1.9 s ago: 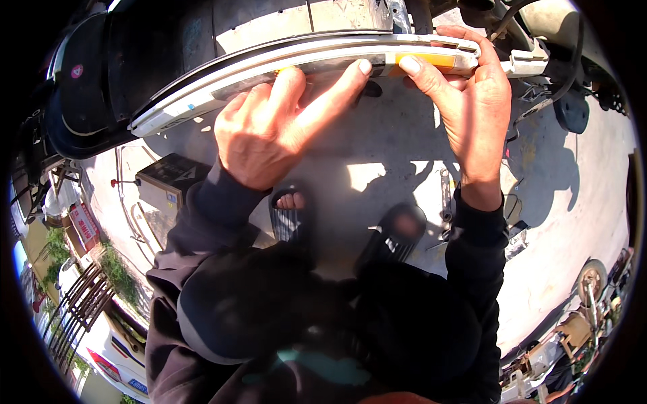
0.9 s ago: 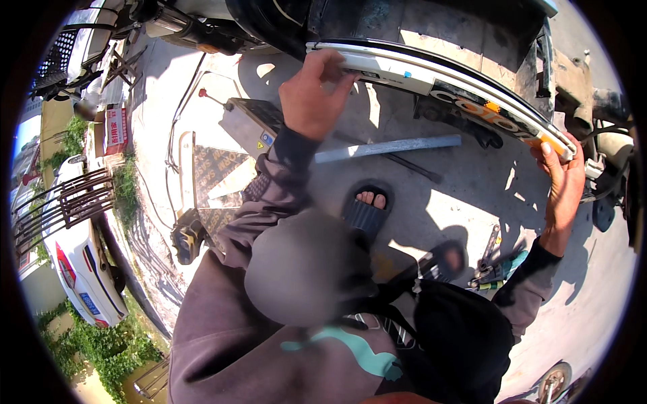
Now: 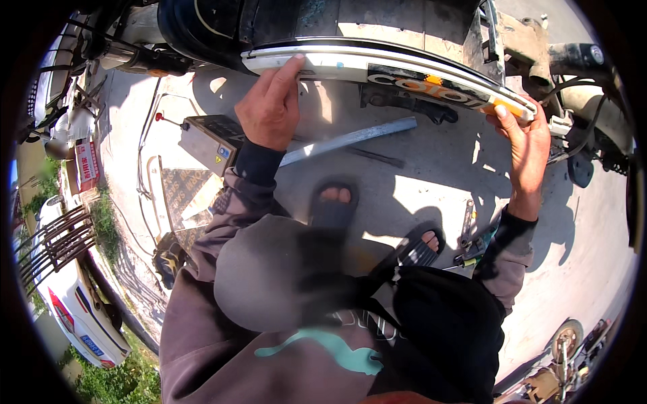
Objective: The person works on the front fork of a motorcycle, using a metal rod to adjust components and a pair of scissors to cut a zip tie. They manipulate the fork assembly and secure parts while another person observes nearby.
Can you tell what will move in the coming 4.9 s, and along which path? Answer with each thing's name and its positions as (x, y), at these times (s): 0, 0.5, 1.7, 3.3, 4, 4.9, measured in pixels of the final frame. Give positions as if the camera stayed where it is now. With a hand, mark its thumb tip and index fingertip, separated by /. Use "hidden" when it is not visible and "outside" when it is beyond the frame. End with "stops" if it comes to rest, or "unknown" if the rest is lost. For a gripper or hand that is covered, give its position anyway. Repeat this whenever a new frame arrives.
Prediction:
white plastic side panel with orange and black logo: (392, 71) (403, 69) (484, 195) (573, 328) hidden hidden
left hand: (290, 78)/(300, 57) (403, 89)/(448, 82) (422, 164)/(432, 133) (589, 328)/(589, 306) unknown
right hand: (501, 105)/(512, 95) (494, 103)/(507, 97) (545, 237)/(544, 225) (437, 365)/(440, 360) outside outside

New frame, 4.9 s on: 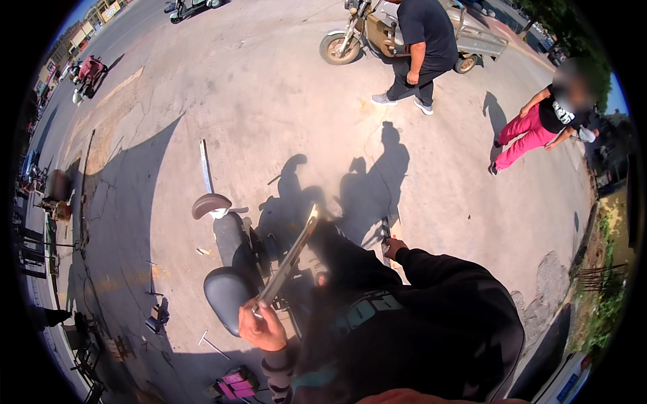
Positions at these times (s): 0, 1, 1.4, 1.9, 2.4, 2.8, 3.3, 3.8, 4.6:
white plastic side panel with orange and black logo: (289, 261) (252, 90) (289, 75) (299, 56) (343, 36) (356, 31) (362, 27) (358, 44) (310, 62)
left hand: (259, 302)/(258, 303) (237, 97)/(235, 99) (260, 56)/(260, 64) (270, 41)/(271, 45) (327, 19)/(325, 21) (342, 15)/(341, 18) (361, 17)/(357, 19) (353, 25)/(352, 27) (360, 45)/(362, 46)
right hand: (386, 252)/(386, 244) (289, 124)/(293, 119) (291, 93)/(295, 84) (304, 62)/(311, 66) (347, 43)/(354, 49) (358, 37)/(364, 44) (361, 32)/(367, 36) (357, 44)/(361, 47) (305, 58)/(308, 60)

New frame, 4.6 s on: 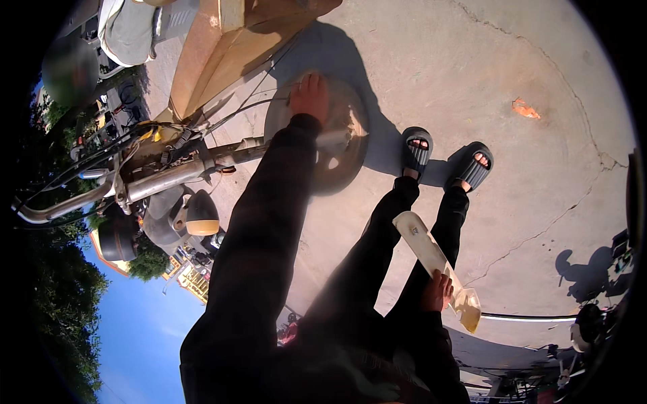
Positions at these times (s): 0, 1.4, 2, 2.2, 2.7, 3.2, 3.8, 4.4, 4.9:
white plastic side panel with orange and black logo: (433, 259) (418, 242) (445, 234) (448, 231) (452, 234) (489, 259) (489, 282) (488, 279) (499, 283)
left hand: (321, 89)/(321, 79) (310, 149)/(304, 142) (332, 136)/(331, 130) (309, 145)/(309, 141) (351, 134)/(347, 132) (304, 56)/(300, 53) (288, 32)/(289, 25) (291, 41)/(297, 29) (294, 81)/(294, 68)
right hand: (432, 281)/(436, 273) (422, 263)/(428, 252) (446, 259)/(448, 249) (449, 257)/(451, 248) (453, 258)/(454, 250) (480, 307)/(483, 304) (469, 324)/(471, 323) (466, 326)/(466, 324) (472, 327)/(474, 325)

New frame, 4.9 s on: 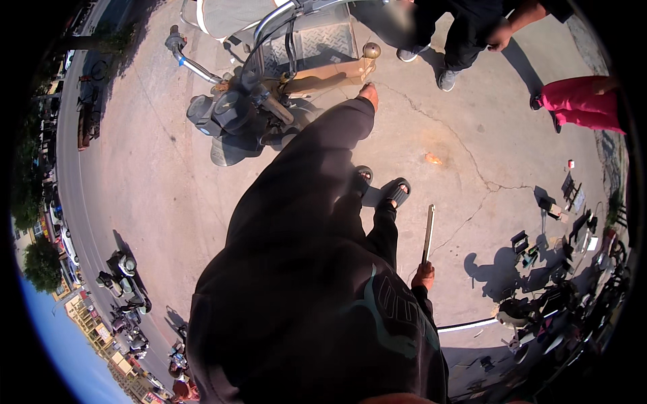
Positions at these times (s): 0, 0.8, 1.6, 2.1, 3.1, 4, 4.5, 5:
white plastic side panel with orange and black logo: (427, 247) (436, 240) (439, 192) (421, 143) (377, 166) (377, 166) (377, 166) hidden
thin dark wire: hidden hidden (324, 103) (308, 89) (316, 92) (299, 95) (301, 88) (307, 83)
front fork assembly with headlight and wheel: (275, 106) (275, 106) (275, 106) (275, 106) (275, 106) (248, 146) (252, 132) (268, 133)
left hand: (362, 103)/(360, 99) (364, 120)/(362, 115) (337, 128)/(336, 125) (319, 111)/(317, 104) (325, 103)/(316, 99) (234, 190)/(212, 208) (217, 180)/(198, 186) (228, 172)/(211, 173)
right hand: (421, 262)/(421, 265) (430, 258)/(434, 256) (444, 207)/(445, 202) (426, 158)/(429, 157) (319, 102)/(315, 102) (307, 101)/(306, 97) (307, 93)/(309, 91) (308, 88)/(315, 85)

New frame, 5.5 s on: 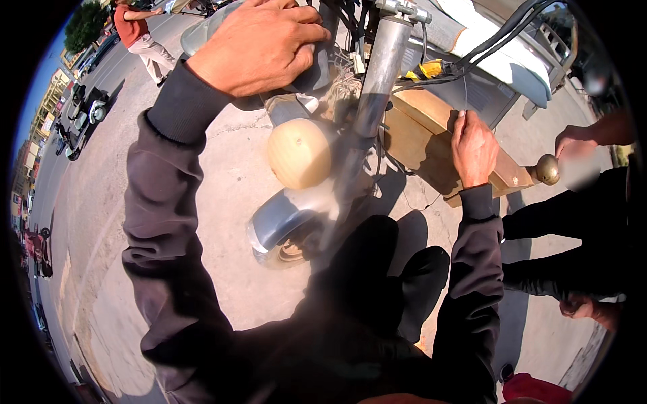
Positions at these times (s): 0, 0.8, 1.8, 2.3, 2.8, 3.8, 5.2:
thin dark wire: (466, 109) (424, 103) (396, 75) (396, 75) (396, 73) (406, 77) (406, 64)
left hand: (296, 47)/(328, 36) (324, 64)/(323, 58) (333, 72)/(336, 61) (339, 59)/(342, 57) (343, 37)/(346, 33) (347, 57)/(339, 47) (360, 63)/(348, 61)
right hand: (462, 114)/(467, 126) (408, 105)/(391, 103) (375, 83)/(371, 87) (375, 85)/(358, 78) (376, 84)/(359, 74) (376, 84)/(373, 89) (373, 82)/(367, 78)

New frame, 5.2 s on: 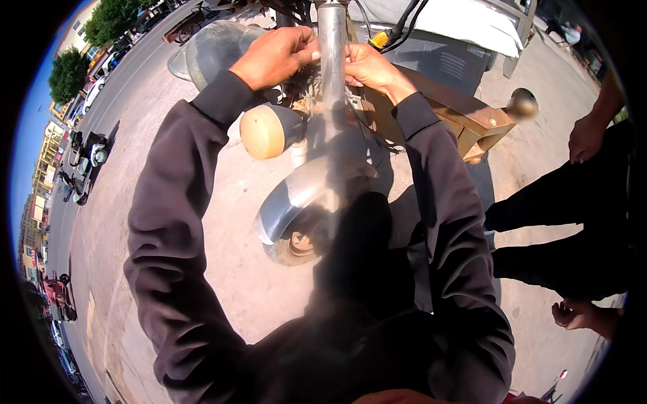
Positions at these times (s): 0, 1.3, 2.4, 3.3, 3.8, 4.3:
thin dark wire: (354, 42) (363, 71) hidden (378, 92) (458, 151) (507, 193)
left hand: (311, 52)/(300, 53) (354, 91)/(369, 82) (384, 82)/(396, 81) (360, 85)/(366, 79) (357, 82)/(365, 77) (356, 83)/(363, 79)
right hand: (331, 67)/(324, 65) (356, 79)/(352, 76) (363, 75)/(365, 81) (391, 128)/(385, 133) (465, 156)/(450, 160) (499, 188)/(473, 175)

